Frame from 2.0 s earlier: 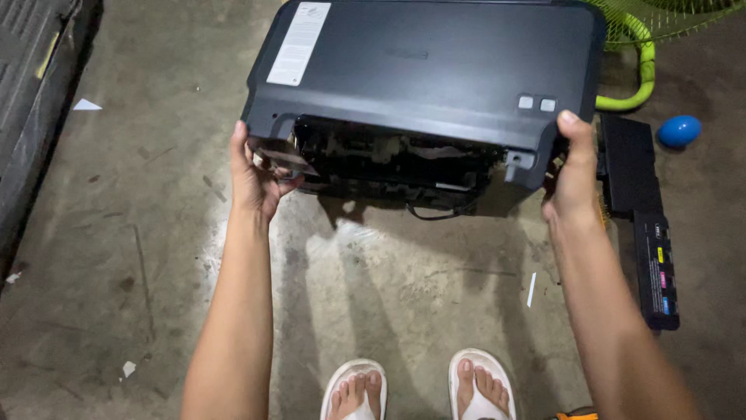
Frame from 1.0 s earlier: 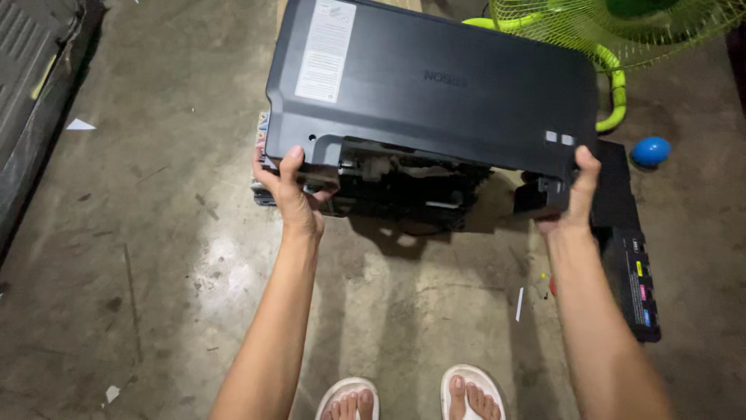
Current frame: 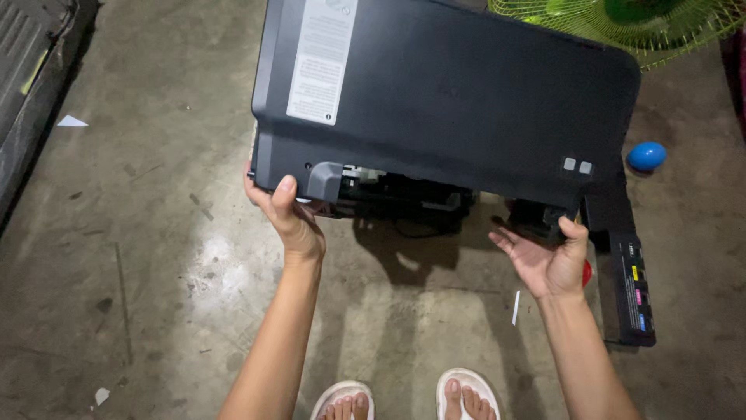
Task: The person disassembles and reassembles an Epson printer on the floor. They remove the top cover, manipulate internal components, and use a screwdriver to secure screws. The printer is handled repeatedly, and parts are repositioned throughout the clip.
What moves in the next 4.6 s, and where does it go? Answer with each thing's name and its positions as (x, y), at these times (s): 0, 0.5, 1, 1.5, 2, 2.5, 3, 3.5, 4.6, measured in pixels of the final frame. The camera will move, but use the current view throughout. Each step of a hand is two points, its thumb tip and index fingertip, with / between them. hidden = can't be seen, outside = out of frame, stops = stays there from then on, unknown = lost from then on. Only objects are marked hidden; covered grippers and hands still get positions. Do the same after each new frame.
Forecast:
black Epson printer top cover: (441, 103) (434, 109) (419, 119) (414, 128) (411, 128) (406, 129) (406, 128) (417, 124) (406, 131)
left hand: (288, 181)/(253, 156) (285, 175)/(252, 164) (275, 185)/(243, 179) (279, 193)/(248, 188) (275, 195)/(247, 187) (273, 192)/(243, 186) (276, 187)/(246, 184) (287, 185)/(259, 181) (273, 196)/(249, 196)
right hand: (566, 218)/(523, 197) (560, 207)/(519, 198) (545, 210)/(509, 205) (540, 209)/(503, 215) (536, 211)/(501, 217) (526, 210)/(491, 212) (524, 210)/(487, 213) (533, 208)/(498, 213) (525, 209)/(490, 206)

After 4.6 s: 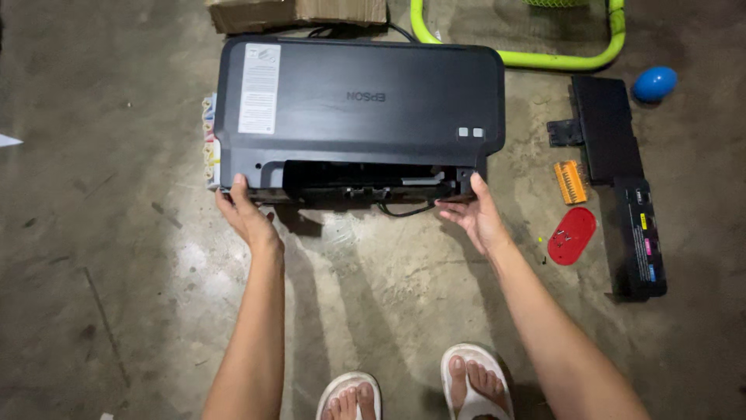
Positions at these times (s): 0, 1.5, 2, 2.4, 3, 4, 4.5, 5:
left hand: (239, 180)/(220, 183) (240, 187)/(241, 186) (259, 178)/(235, 181) (275, 176)/(232, 185) (281, 175)/(289, 186) (271, 184)/(288, 186) (275, 187)/(288, 190) (252, 185)/(268, 186)
right hand: (479, 177)/(451, 178) (473, 190)/(460, 183) (480, 184)/(462, 179) (480, 175)/(457, 173) (474, 158)/(447, 165) (472, 171)/(450, 169) (472, 166)/(452, 167) (464, 167)/(441, 176)

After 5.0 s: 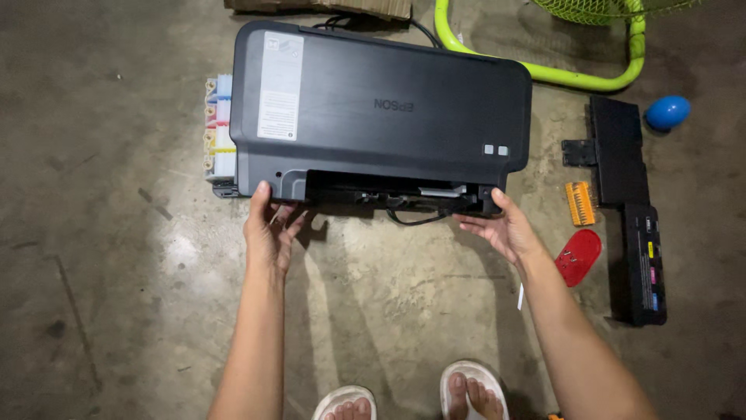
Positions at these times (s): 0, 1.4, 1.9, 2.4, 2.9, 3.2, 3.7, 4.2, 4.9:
black Epson printer top cover: (380, 114) (360, 132) (394, 138) (395, 135) (384, 137) (392, 138) (411, 141) (429, 156) (442, 161)
left hand: (262, 189)/(277, 187) (227, 203)/(239, 214) (500, 238)/(482, 215) (502, 231)/(481, 208) (500, 234)/(481, 216) (497, 236)/(479, 222) (489, 248)/(473, 234) (492, 274)/(480, 235) (510, 263)/(559, 187)
right hand: (497, 190)/(466, 193) (510, 199)/(479, 182) (510, 179)/(479, 166) (509, 175)/(487, 161) (498, 178)/(481, 169) (499, 184)/(482, 173) (498, 197)/(487, 191) (495, 220)/(475, 216) (483, 210)/(476, 204)

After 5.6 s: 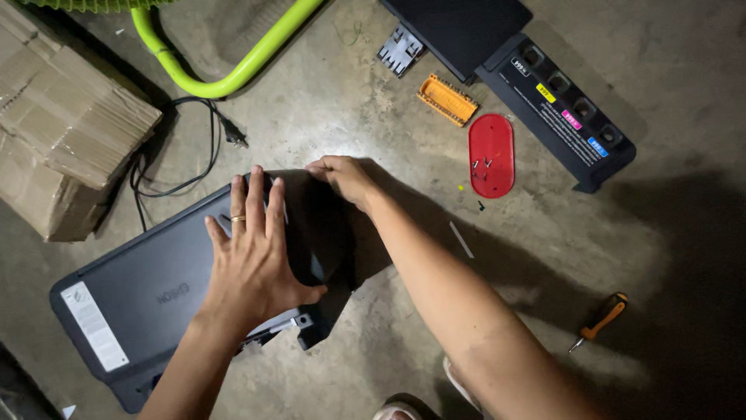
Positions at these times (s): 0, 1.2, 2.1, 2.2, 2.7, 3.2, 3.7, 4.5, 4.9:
black Epson printer top cover: (186, 286) (166, 295) (164, 304) (159, 306) (161, 311) (159, 325) (143, 333) (158, 279) (143, 292)
left hand: (322, 293)/(277, 174) (312, 299)/(263, 184) (307, 299)/(255, 190) (307, 307)/(254, 200) (312, 342)/(263, 240) (290, 335)/(216, 268) (102, 388)/(101, 388) (139, 346)/(149, 333) (119, 341)/(88, 340)
right hand: (310, 169)/(306, 172) (307, 199)/(311, 178) (301, 249)/(322, 197) (301, 258)/(320, 198) (301, 269)/(306, 211) (282, 266)/(298, 201) (179, 371)/(124, 336) (179, 373)/(132, 357) (169, 309)/(131, 273)

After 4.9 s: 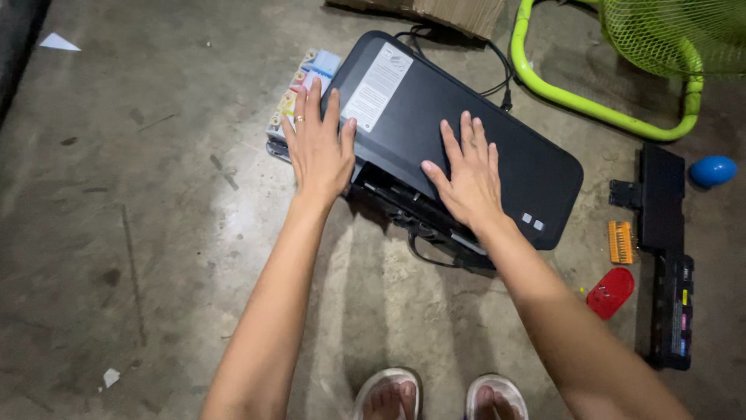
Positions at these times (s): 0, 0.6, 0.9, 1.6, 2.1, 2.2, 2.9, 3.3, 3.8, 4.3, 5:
black Epson printer top cover: (443, 142) (451, 145) (454, 144) (458, 156) (441, 154) (432, 153) (430, 157) (432, 157) (419, 152) (419, 156) (430, 149)
printer body with ink tanks: (402, 210) (402, 210) (402, 210) (402, 210) (413, 225) (404, 218) (392, 213) (382, 206) (369, 198) (370, 206) (378, 195)
black power cord: (429, 260) (429, 260) (429, 260) (429, 260) (429, 260) (429, 260) (429, 260) (429, 260) (385, 263) (401, 291) (415, 345)
left hand: (351, 126)/(332, 93) (367, 129)/(342, 90) (367, 128)/(346, 87) (370, 128)/(348, 84) (396, 221)/(368, 221) (421, 218)/(376, 218) (395, 211)/(367, 191) (344, 196)/(354, 196) (388, 259)/(387, 259) (369, 229)/(369, 224) (380, 317)/(379, 323)
right hand: (424, 166)/(445, 123) (425, 167)/(446, 120) (427, 166)/(448, 119) (417, 156)/(446, 108) (543, 150)/(558, 129) (531, 160)/(541, 144) (532, 196)/(549, 177) (562, 217)/(553, 205) (452, 280)/(438, 273) (454, 283)/(431, 277) (466, 279)/(443, 273)

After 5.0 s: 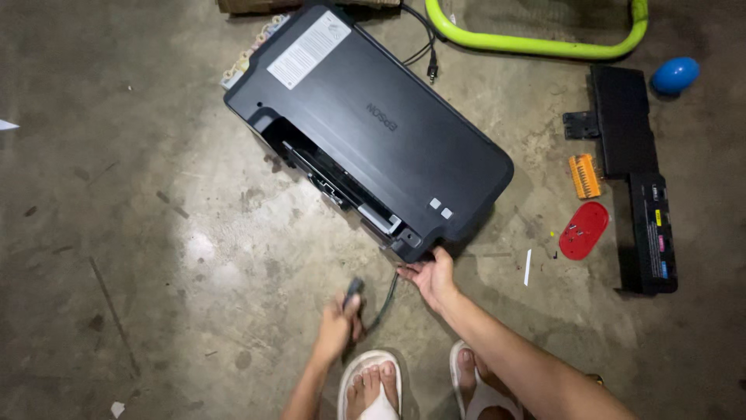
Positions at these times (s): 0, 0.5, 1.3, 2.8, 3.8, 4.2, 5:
black Epson printer top cover: (371, 128) (365, 127) (387, 102) (398, 90) (393, 103) (365, 127) (389, 114)
printer body with ink tanks: (329, 181) (329, 185) (343, 155) (367, 146) (366, 164) (321, 180) (334, 157)
black power cord: (382, 309) (259, 327) (380, 328) (309, 323) (175, 217) (189, 275) (189, 275)
left hand: (356, 298)/(358, 305) (163, 379)/(145, 368) (374, 249)/(341, 227) (173, 290)/(157, 284) (170, 219)/(164, 226) (329, 207)/(292, 205) (395, 174)/(333, 177)
right hand: (434, 245)/(412, 245) (437, 236)/(413, 242) (451, 213)/(427, 217) (469, 192)/(449, 196) (471, 203)/(451, 209) (426, 241)/(406, 239) (528, 139)/(525, 135)

